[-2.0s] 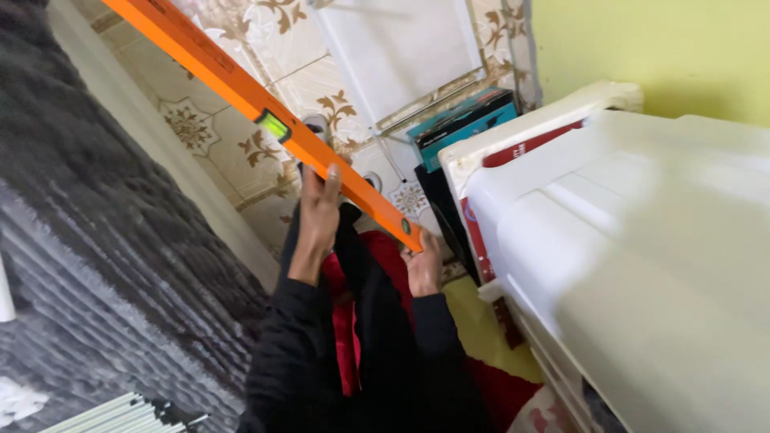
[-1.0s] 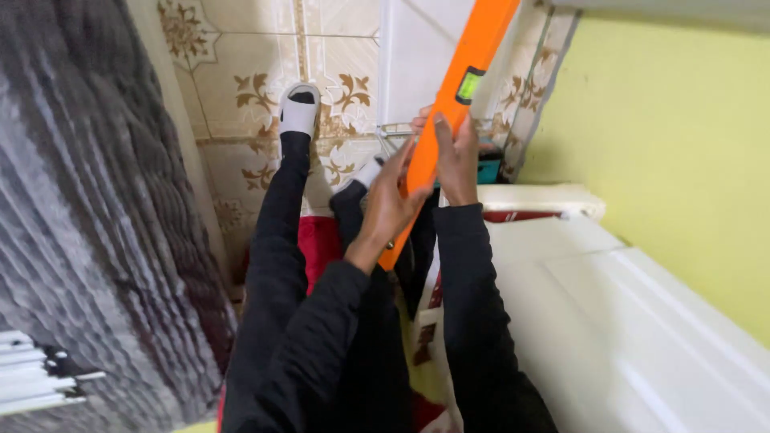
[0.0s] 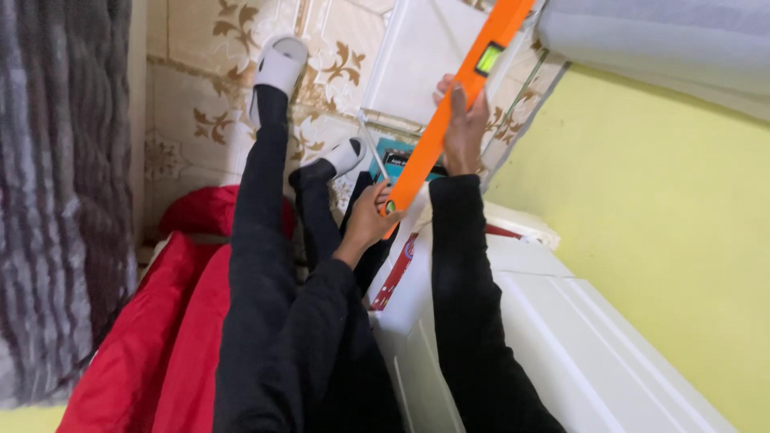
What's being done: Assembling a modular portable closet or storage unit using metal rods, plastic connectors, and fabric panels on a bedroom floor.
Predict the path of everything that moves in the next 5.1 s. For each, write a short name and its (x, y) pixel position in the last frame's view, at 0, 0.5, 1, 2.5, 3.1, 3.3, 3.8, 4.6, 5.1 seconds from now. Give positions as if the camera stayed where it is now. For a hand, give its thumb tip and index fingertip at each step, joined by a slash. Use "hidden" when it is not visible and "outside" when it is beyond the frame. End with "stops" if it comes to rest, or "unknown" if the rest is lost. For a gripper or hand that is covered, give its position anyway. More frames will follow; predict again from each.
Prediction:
orange spirit level: (485, 58) (480, 60) (477, 57) (473, 54) (457, 52) (457, 53) (464, 54) (459, 54) (469, 54)
left hand: (405, 212)/(388, 177) (405, 212)/(398, 186) (406, 212)/(398, 185) (407, 213)/(402, 184) (396, 217)/(392, 184) stops
right hand: (458, 83)/(456, 75) (458, 82)/(458, 73) (449, 79)/(453, 72) (415, 163)/(429, 149) (391, 185)/(399, 174) (391, 183)/(397, 173) (397, 184)/(402, 179) (387, 179)/(398, 177) (399, 182)/(418, 168)

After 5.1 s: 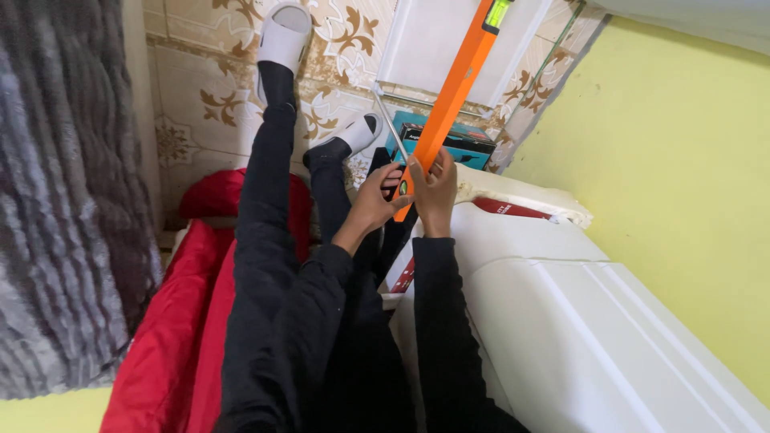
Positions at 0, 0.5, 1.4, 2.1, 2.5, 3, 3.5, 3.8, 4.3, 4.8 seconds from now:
orange spirit level: (491, 14) (490, 38) outside (492, 2) outside outside outside (474, 15) (460, 22) outside
left hand: (411, 199)/(398, 164) (391, 165)/(389, 160) (428, 27)/(406, 11) (470, 85)/(440, 40) (458, 97)/(448, 60) (458, 89)/(450, 51) (461, 84)/(453, 45) (451, 93)/(434, 54) (444, 131)/(423, 95) (442, 143)/(420, 108)
right hand: (413, 160)/(433, 146) (401, 184)/(414, 180) (509, 58)/(526, 53) outside outside outside outside outside (509, 56)/(489, 58) (491, 82)/(488, 81)

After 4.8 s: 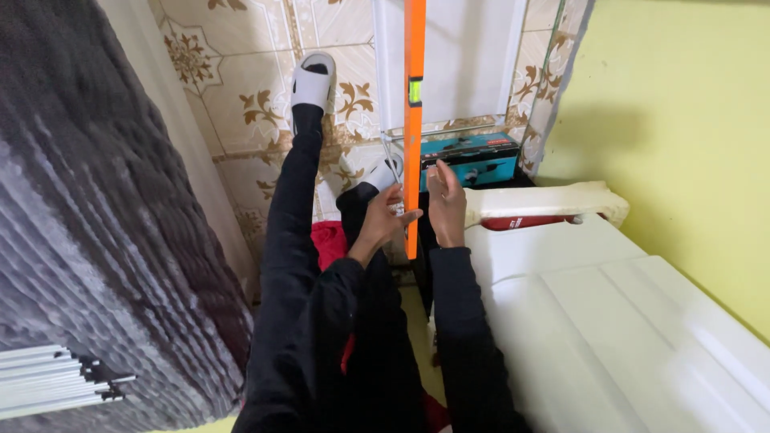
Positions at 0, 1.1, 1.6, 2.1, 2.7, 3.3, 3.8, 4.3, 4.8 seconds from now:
orange spirit level: (415, 91) (280, 5) (215, 11) outside outside outside outside (444, 92) (456, 105)
left hand: (420, 214)/(400, 185) (310, 199)/(295, 163) (282, 160)/(281, 150) (263, 124)/(265, 128) (267, 114)/(269, 119) (265, 123)/(256, 99) (335, 147)/(290, 103) (418, 258)/(399, 225) (420, 250)/(398, 212)
right hand: (433, 172)/(439, 163) (293, 90)/(300, 79) outside/(398, 27) (388, 28)/(382, 64) (384, 21)/(381, 47) (351, 14)/(397, 14) (270, 100)/(290, 53) (409, 170)/(416, 151) (418, 172)/(428, 152)

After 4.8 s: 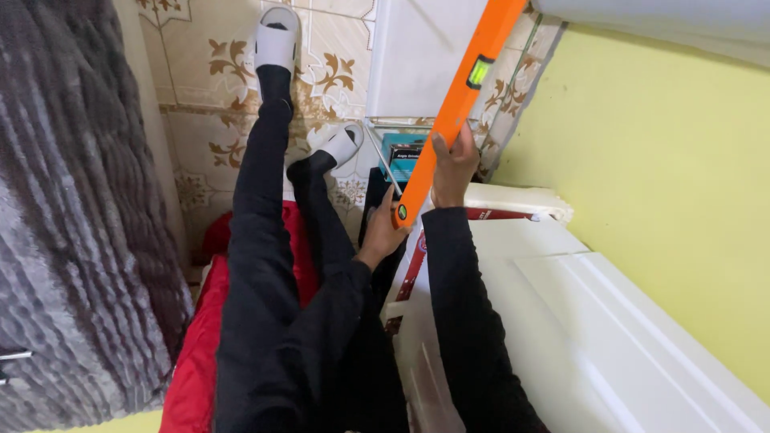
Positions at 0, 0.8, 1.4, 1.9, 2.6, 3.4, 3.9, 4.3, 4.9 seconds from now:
orange spirit level: (475, 72) (449, 58) (449, 54) (448, 52) (439, 46) (442, 43) (463, 16) outside outside
left hand: (410, 228)/(391, 185) (411, 227)/(405, 194) (414, 227)/(407, 190) (413, 227)/(408, 190) (416, 219)/(407, 183) (415, 221)/(409, 191) (399, 210)/(390, 173) (414, 161)/(408, 124) (422, 120)/(410, 85)
right hand: (435, 135)/(446, 115) (421, 127)/(439, 101) (421, 122)/(440, 98) (420, 119)/(439, 95) (413, 109)/(437, 84) (412, 110)/(415, 107) (410, 82)/(414, 79) outside outside

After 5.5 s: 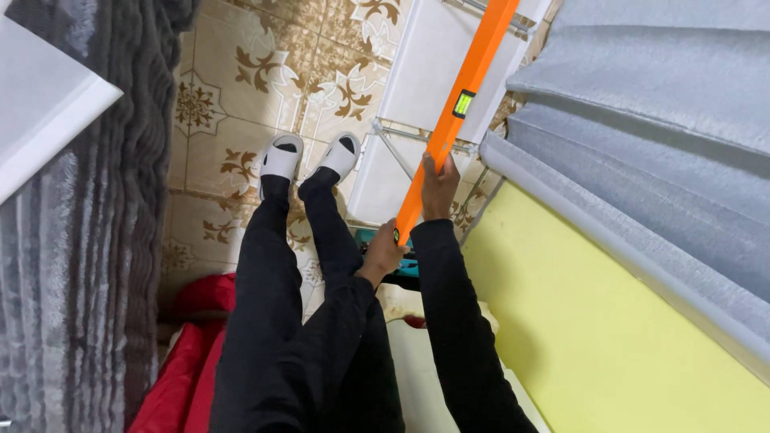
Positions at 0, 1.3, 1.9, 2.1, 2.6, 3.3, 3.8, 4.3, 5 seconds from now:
left hand: (407, 248)/(399, 224) (408, 243)/(397, 215) (410, 241)/(396, 213) (409, 240)/(394, 213) (411, 234)/(393, 208) (433, 197)/(407, 173) (439, 196)/(427, 181) stops
right hand: (427, 154)/(427, 154) (420, 150)/(423, 150) (422, 147)/(428, 141) (423, 146)/(429, 143) (433, 139)/(447, 126) (502, 95)/(514, 82) outside outside outside/(503, 0)

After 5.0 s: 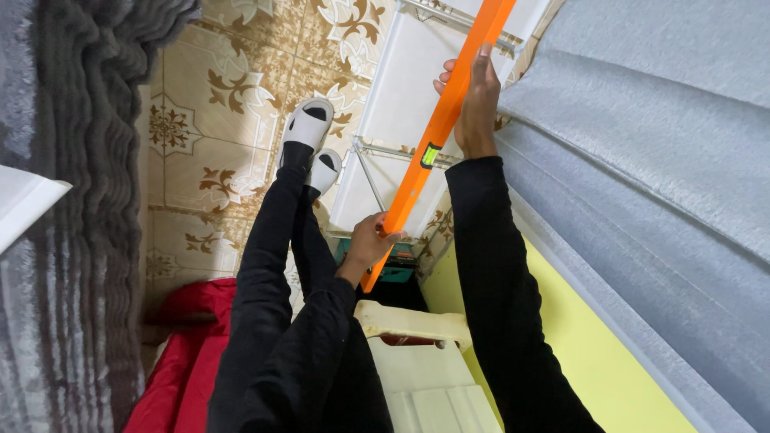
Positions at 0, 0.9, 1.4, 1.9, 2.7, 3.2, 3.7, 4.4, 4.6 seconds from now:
left hand: (406, 234)/(394, 218) (405, 235)/(394, 216) (404, 236)/(394, 219) (401, 238)/(390, 217) (395, 246)/(384, 218) (392, 246)/(386, 218) (392, 248)/(382, 221) stops
right hand: (488, 50)/(458, 54) (493, 51)/(457, 57) (486, 52)/(458, 51) (481, 60)/(449, 51) (434, 206)/(422, 190) (397, 215)/(398, 205) (396, 216)/(400, 205) (392, 219)/(403, 207) (390, 224)/(402, 208)

